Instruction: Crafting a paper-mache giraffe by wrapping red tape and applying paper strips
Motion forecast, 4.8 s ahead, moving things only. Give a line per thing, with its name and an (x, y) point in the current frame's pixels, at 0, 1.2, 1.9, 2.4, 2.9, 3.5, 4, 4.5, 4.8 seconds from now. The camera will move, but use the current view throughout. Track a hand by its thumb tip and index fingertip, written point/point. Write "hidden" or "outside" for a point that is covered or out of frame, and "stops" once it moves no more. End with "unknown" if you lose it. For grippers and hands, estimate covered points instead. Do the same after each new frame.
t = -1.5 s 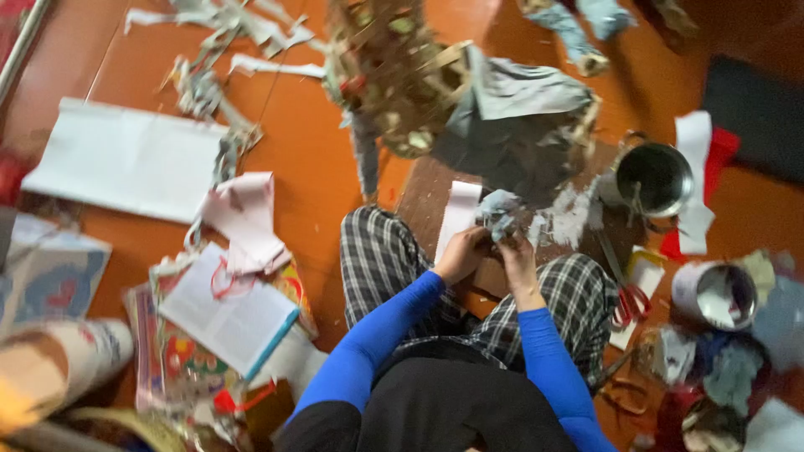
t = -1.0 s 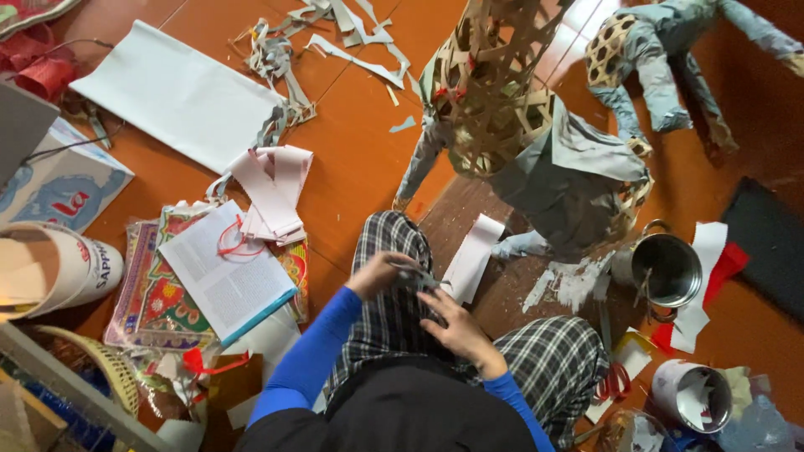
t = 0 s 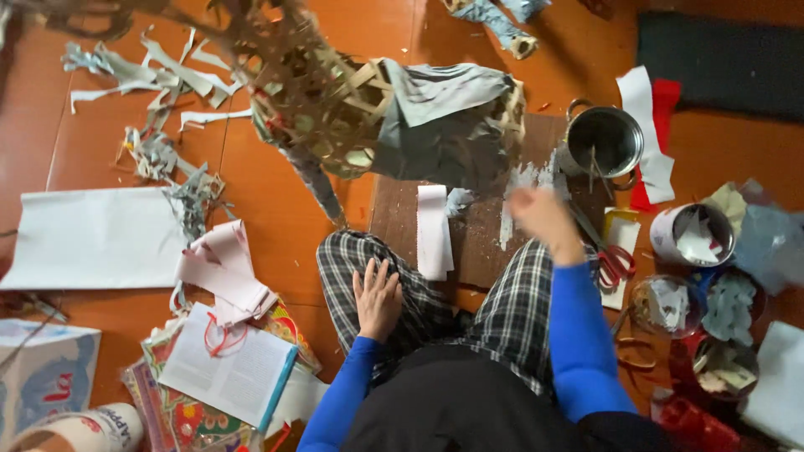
thin wooden glue stick: (593, 167) (571, 178) (505, 236) (404, 227) (422, 222) (465, 196) (497, 186) (582, 229) (616, 170)
left hand: (398, 284)/(396, 274) (333, 190)/(330, 190) (339, 189)/(336, 186) (333, 194)/(331, 185) (328, 195)/(325, 174) (367, 204)/(368, 186) (375, 188)/(379, 183) (442, 163)/(449, 128) (443, 160)/(450, 127)
right hand: (505, 205)/(510, 196) (577, 207)/(585, 197) (523, 239)/(510, 229) (440, 247)/(429, 233) (454, 248)/(449, 235) (495, 236)/(490, 224) (523, 226)/(526, 210) (601, 241)/(593, 225) (623, 197)/(625, 189)

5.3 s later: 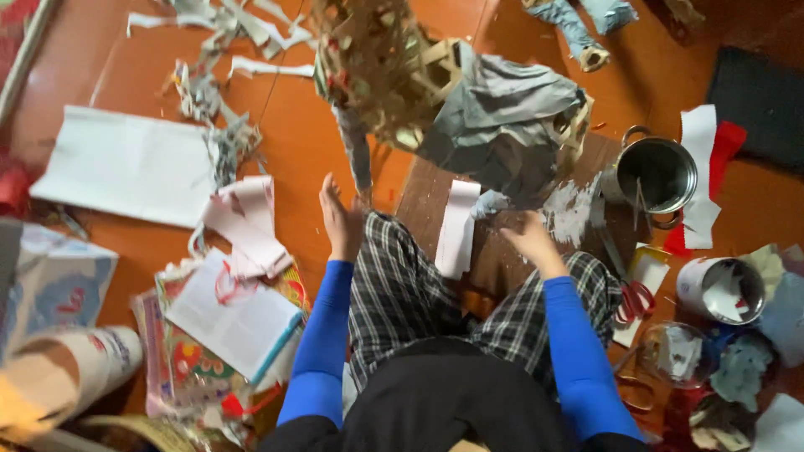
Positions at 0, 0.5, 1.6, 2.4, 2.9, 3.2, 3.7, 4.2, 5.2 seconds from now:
woven bamboo giraffe figure partly covered in grey paper: (465, 107) (428, 65) (385, 69) stops
long red paper strip with white back: (457, 229) (457, 229) (463, 228) (465, 233) (562, 231) (487, 248) (476, 269) (474, 272) outside
left hand: (359, 196)/(333, 172) (365, 172)/(351, 164) (401, 218)/(403, 213) (402, 211)/(403, 210) (465, 232)/(474, 238) (484, 237)/(501, 248) (481, 266)/(486, 248) (471, 274)/(482, 256) (487, 348)/(498, 350)
right hand: (503, 230)/(518, 212) (498, 202)/(497, 190) (485, 199)/(506, 182) (487, 196)/(480, 193) (542, 256)/(544, 252) (470, 305)/(469, 298) (521, 245)/(536, 228) (516, 252)/(520, 237) outside

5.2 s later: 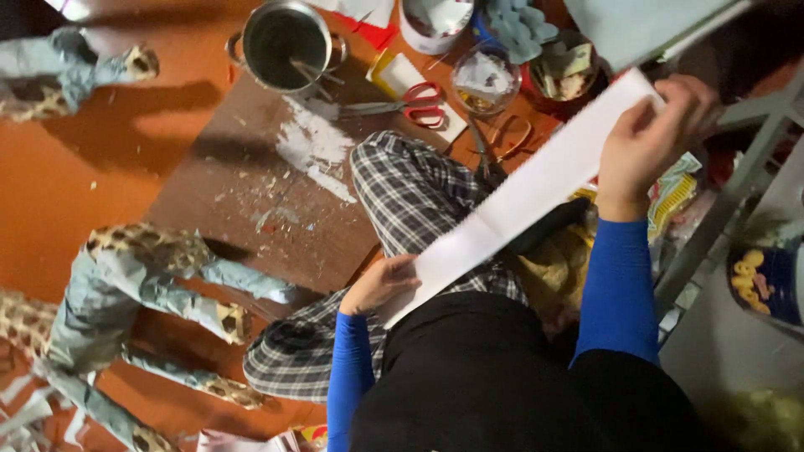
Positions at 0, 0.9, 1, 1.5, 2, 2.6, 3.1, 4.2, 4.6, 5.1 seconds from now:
woven bamboo giraffe figure partly covered in grey paper: (90, 314) (90, 314) (90, 314) (90, 314) (90, 314) (90, 314) (90, 314) (90, 314) (170, 287) (171, 280)
long red paper strip with white back: (521, 198) (481, 232) (485, 217) stops
dark grey square of paper: hidden hidden hidden (657, 114) (330, 238) (346, 258) (320, 283) (274, 300) (282, 295) (292, 277)
left hand: (409, 276)/(418, 260) (325, 296)/(312, 285) (320, 302)/(311, 294) (331, 293)/(327, 289) (338, 272)/(329, 259) (337, 288)/(346, 284) (307, 305)/(312, 294) (284, 292)/(286, 293) (267, 284)/(258, 297) (273, 266)/(252, 274)
right hand: (638, 104)/(643, 90) (558, 131)/(553, 137) (622, 123)/(619, 124) (618, 140)/(610, 142) (352, 294)/(343, 289) (354, 242)/(359, 238) (323, 264)/(324, 255) (254, 292)/(260, 285) (263, 287)/(258, 279) (278, 253)/(270, 256)

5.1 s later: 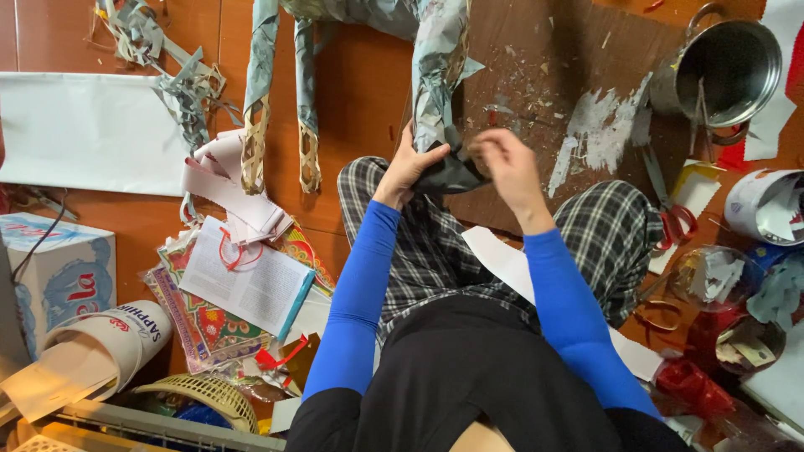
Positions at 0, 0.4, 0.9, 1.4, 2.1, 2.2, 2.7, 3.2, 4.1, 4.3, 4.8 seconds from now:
woven bamboo giraffe figure partly covered in grey paper: (371, 15) (366, 5) outside outside outside outside outside outside outside outside outside
long red paper strip with white back: (509, 267) (509, 267) (509, 267) (509, 267) (600, 344) (599, 353) (616, 249) (785, 213) (549, 168) (523, 181) (546, 173)
dark grey square of paper: (450, 171) (452, 172) (437, 176) (426, 175) (426, 173) (428, 181) (435, 188) (430, 193) (441, 166) (442, 181) (442, 181)
left hand: (456, 147)/(420, 113) (454, 150)/(427, 122) (455, 147)/(434, 124) (441, 148)/(431, 133) (442, 149)/(433, 135) (447, 158)/(438, 141) (454, 163)/(446, 150) (451, 163)/(442, 153) (418, 104)/(431, 110) (376, 129)/(408, 132) (421, 143)/(423, 149)
right hand: (479, 152)/(473, 144) (452, 174)/(459, 175) (446, 160)/(449, 148) (428, 142)/(435, 145) (500, 236)/(505, 236) (506, 228)/(510, 226) (566, 168)/(575, 159) (712, 27)/(717, 29) (460, 154)/(452, 129) (431, 167)/(414, 148) (491, 169)/(479, 181)

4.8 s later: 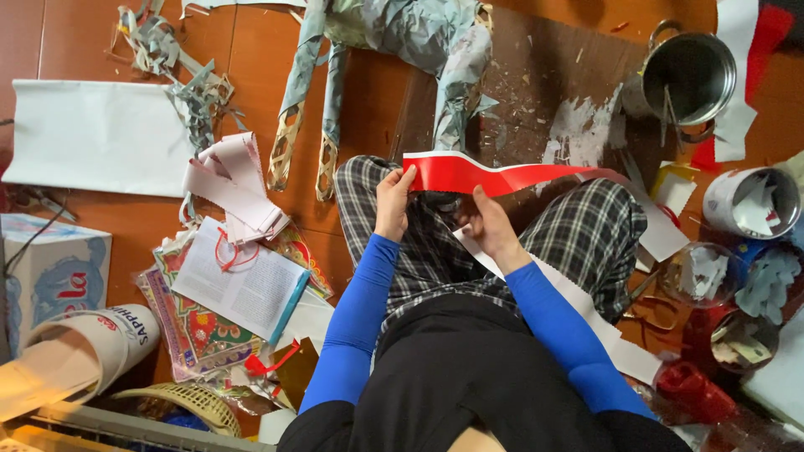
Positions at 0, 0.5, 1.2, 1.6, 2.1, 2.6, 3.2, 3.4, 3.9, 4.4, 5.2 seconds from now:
woven bamboo giraffe figure partly covered in grey paper: (396, 28) (396, 28) (396, 28) (396, 28) (396, 17) (393, 18) (382, 25) (391, 14) (387, 48) (393, 39) (385, 38)
long red paper strip with white back: (528, 176) (545, 165) (572, 159) (547, 182) (520, 178) (515, 136) (497, 161) (500, 165) (463, 182) (421, 130) (476, 140)
left hand: (413, 165)/(414, 171) (423, 173)/(401, 154) (465, 172)/(440, 148) (448, 163)/(443, 146) (420, 163)/(381, 134) (502, 166)/(518, 127) (451, 168)/(438, 159) (458, 167)/(444, 157) (452, 191)/(431, 160) (437, 96)/(408, 72) (453, 159)/(426, 140)
right hand: (478, 188)/(467, 200) (462, 181)/(476, 172) (466, 173)/(462, 186) (420, 145)/(427, 157) (445, 136)/(440, 154) (446, 152)/(458, 151) (478, 164)/(474, 175) (479, 173)/(473, 175) (425, 160)/(428, 168) (413, 176)/(453, 132) (463, 158)/(456, 173)

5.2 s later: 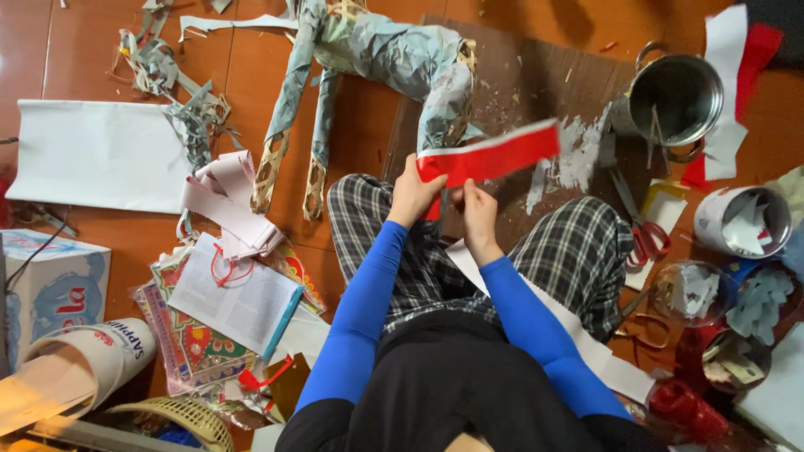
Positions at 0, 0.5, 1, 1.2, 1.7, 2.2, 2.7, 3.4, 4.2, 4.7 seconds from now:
woven bamboo giraffe figure partly covered in grey paper: (383, 53) (379, 51) (373, 63) (372, 57) (374, 61) (372, 62) (374, 61) (369, 73) (371, 54) (370, 61)
thin wooden glue stick: (655, 134) (655, 134) (655, 134) (655, 134) (655, 134) (655, 134) (655, 134) (653, 135) (641, 132) (546, 104)
long red paper strip with white back: (471, 159) (428, 182) (426, 149) (450, 149) (450, 157) (426, 192) (426, 197) (409, 214) (415, 182) (421, 180)
dark grey square of paper: hidden hidden hidden hidden hidden (423, 245) (419, 248) (414, 237) (408, 225) (417, 227)
left hand: (450, 175)/(423, 155) (451, 189)/(417, 145) (454, 146)/(457, 104) (450, 157)/(419, 123) (446, 168)/(410, 138) (457, 177)/(418, 139) (416, 135)/(380, 95) (419, 145)/(417, 119) (411, 120)/(414, 94) (403, 115)/(405, 95)
right hand: (460, 174)/(453, 187) (427, 138)/(417, 144) (415, 172)/(437, 147) (455, 152)/(454, 157) (526, 148)/(534, 147) (449, 91)/(421, 130) (460, 113)/(432, 134) (633, 167)/(652, 153) (613, 167)/(609, 157) (551, 175)/(553, 141)

